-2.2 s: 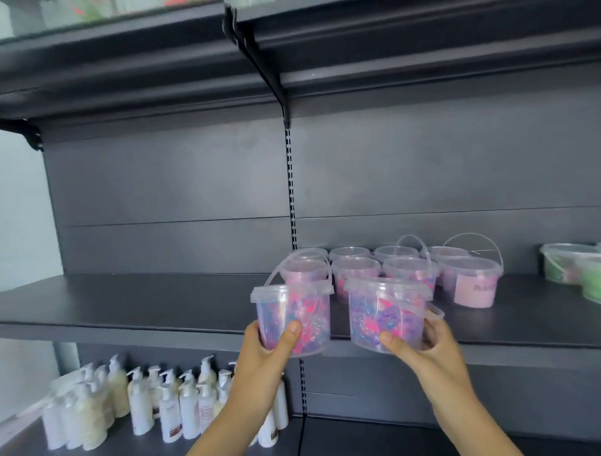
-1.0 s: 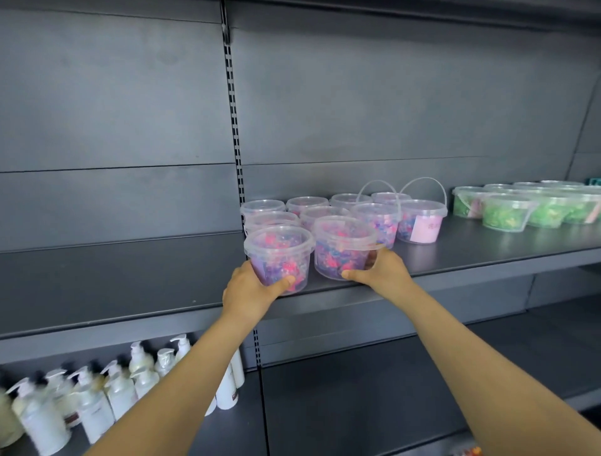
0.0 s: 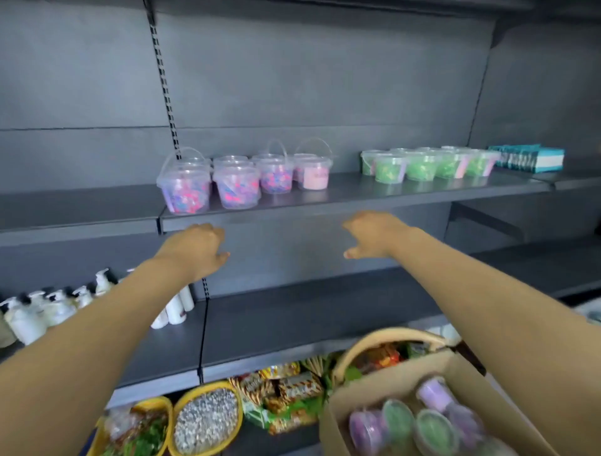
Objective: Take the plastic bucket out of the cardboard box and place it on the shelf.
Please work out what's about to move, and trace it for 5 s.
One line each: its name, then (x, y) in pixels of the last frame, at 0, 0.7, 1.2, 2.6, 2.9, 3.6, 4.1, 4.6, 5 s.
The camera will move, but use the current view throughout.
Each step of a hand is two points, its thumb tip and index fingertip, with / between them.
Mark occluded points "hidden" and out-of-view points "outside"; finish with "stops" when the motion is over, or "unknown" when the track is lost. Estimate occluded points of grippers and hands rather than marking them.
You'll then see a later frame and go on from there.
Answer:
clear bucket of green pods: (437, 433) (437, 433) (437, 433) (435, 423) (434, 430) (438, 441) (444, 451) (437, 440) (435, 383)
clear bucket of green pods: (493, 448) (493, 448) (493, 448) outside (503, 452) (479, 430) (482, 433) (481, 421) (474, 369)
left hand: (227, 248)/(219, 234) (371, 278)/(358, 271) (406, 353)/(394, 350) (432, 432)/(423, 425) (427, 433)/(420, 438) (433, 445)/(427, 437) (455, 452)/(429, 454) (439, 439)/(428, 441) (433, 384)/(417, 384)
right hand: (342, 253)/(348, 231) (462, 287)/(456, 262) (479, 354)/(475, 345) (487, 448)/outside (489, 435)/outside (474, 429)/(493, 427) (478, 434)/(494, 427) (478, 424)/(494, 411) (471, 379)/(477, 362)

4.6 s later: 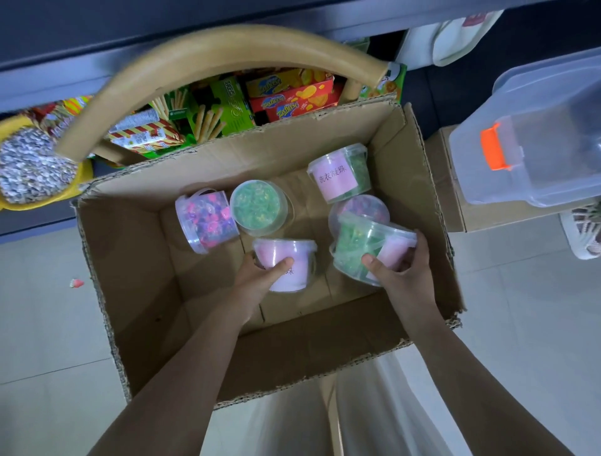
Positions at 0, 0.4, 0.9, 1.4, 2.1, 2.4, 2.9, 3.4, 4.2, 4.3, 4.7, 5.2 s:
clear bucket of green pods: (285, 264) (234, 247) hidden hidden hidden hidden hidden hidden hidden hidden hidden hidden
clear bucket of green pods: (372, 249) (382, 200) hidden hidden hidden hidden hidden hidden hidden hidden hidden hidden
left hand: (294, 258)/(280, 254) (243, 240)/(230, 216) unknown
right hand: (362, 255)/(411, 225) (365, 221)/(421, 165) unknown

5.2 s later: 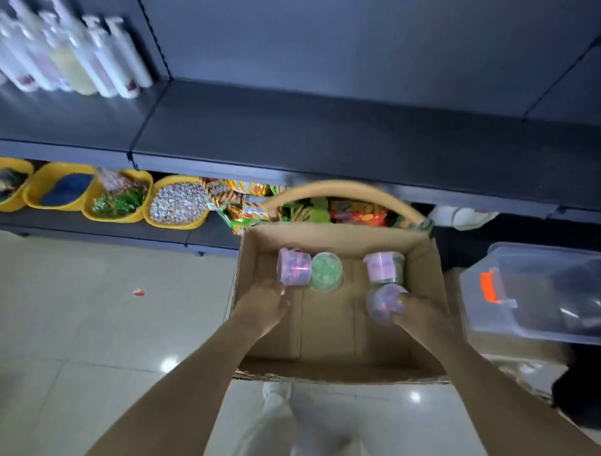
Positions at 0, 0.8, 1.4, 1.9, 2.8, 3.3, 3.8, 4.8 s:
clear bucket of pink and blue pods: (387, 304) (384, 300) (391, 308) (393, 319) (395, 300) (398, 236) (357, 18) outside
clear bucket of green pods: (384, 268) (384, 268) (384, 268) (390, 266) (346, 277) (309, 224) (58, 7) outside
left hand: (287, 295)/(284, 286) (324, 304)/(322, 304) (358, 281)/(358, 288) (399, 269)/(394, 271) (359, 279)/(340, 277) (325, 228)/(301, 225) (7, 18)/(48, 30) outside
right hand: (389, 308)/(397, 301) (376, 299)/(405, 283) (386, 304)/(414, 309) (387, 317)/(401, 328) (390, 304)/(393, 307) (387, 252)/(395, 231) (328, 59)/(387, 29) outside

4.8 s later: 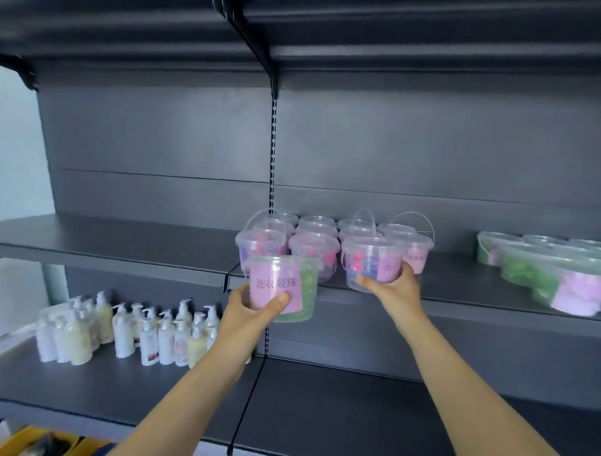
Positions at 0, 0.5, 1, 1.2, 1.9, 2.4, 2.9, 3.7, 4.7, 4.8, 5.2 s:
clear bucket of green pods: (282, 288) (283, 278) (322, 332) (372, 392) hidden outside outside outside stops
left hand: (289, 295)/(262, 282) (289, 283)/(270, 275) (332, 353)/(301, 322) (403, 447)/(344, 377) unknown
right hand: (358, 278)/(388, 262) (351, 282)/(376, 273) (391, 330)/(383, 339) (441, 433)/(413, 416) unknown

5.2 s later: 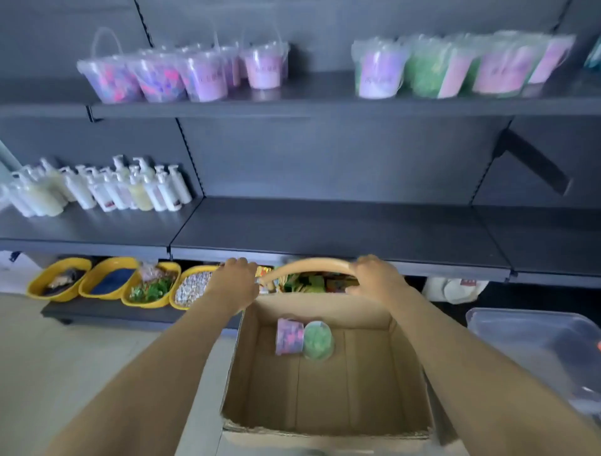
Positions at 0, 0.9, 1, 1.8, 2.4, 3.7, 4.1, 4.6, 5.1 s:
clear bucket of pink and blue pods: (289, 337) (289, 337) (289, 337) (288, 334) (282, 360) (262, 295) (238, 223) (235, 110) (252, 72)
clear bucket of green pods: (318, 339) (318, 339) (318, 339) (319, 344) (314, 351) (312, 289) (322, 213) (323, 103) (313, 58)
left hand: (255, 280)/(251, 267) (277, 360)/(275, 367) (281, 363)/(280, 368) (290, 327)/(285, 334) (292, 352)/(286, 356) (264, 289)/(257, 282) (241, 217)/(222, 204) (235, 93)/(203, 81) (258, 63)/(220, 49)
right hand: (346, 285)/(352, 268) (317, 338)/(327, 331) (313, 333)/(327, 324) (312, 339)/(336, 343) (310, 356)/(328, 354) (306, 299)/(320, 286) (316, 234)/(333, 209) (312, 120)/(335, 96) (302, 70)/(325, 55)

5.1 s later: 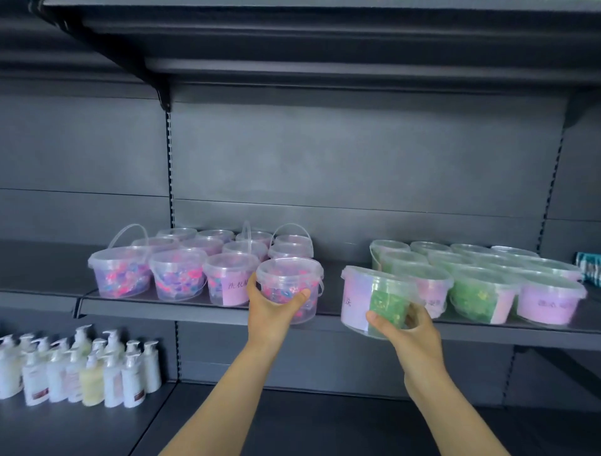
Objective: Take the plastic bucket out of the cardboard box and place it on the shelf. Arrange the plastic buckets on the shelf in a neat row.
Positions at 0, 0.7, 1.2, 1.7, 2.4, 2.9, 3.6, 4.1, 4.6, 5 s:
clear bucket of green pods: (377, 302) (375, 313) (457, 350) outside outside (598, 301) (598, 301) (598, 301) hidden hidden
left hand: (307, 290)/(262, 268) (306, 285)/(276, 283) (443, 349)/(430, 337) outside outside/(587, 307) outside/(586, 328) (532, 431)/(483, 363) outside (110, 278)/(106, 253) (87, 240)/(88, 227)
right hand: (367, 314)/(388, 297) (365, 326)/(387, 302) (470, 378)/(484, 341) outside outside outside outside (363, 331)/(364, 260) (238, 267)/(259, 248) (197, 256)/(217, 242)

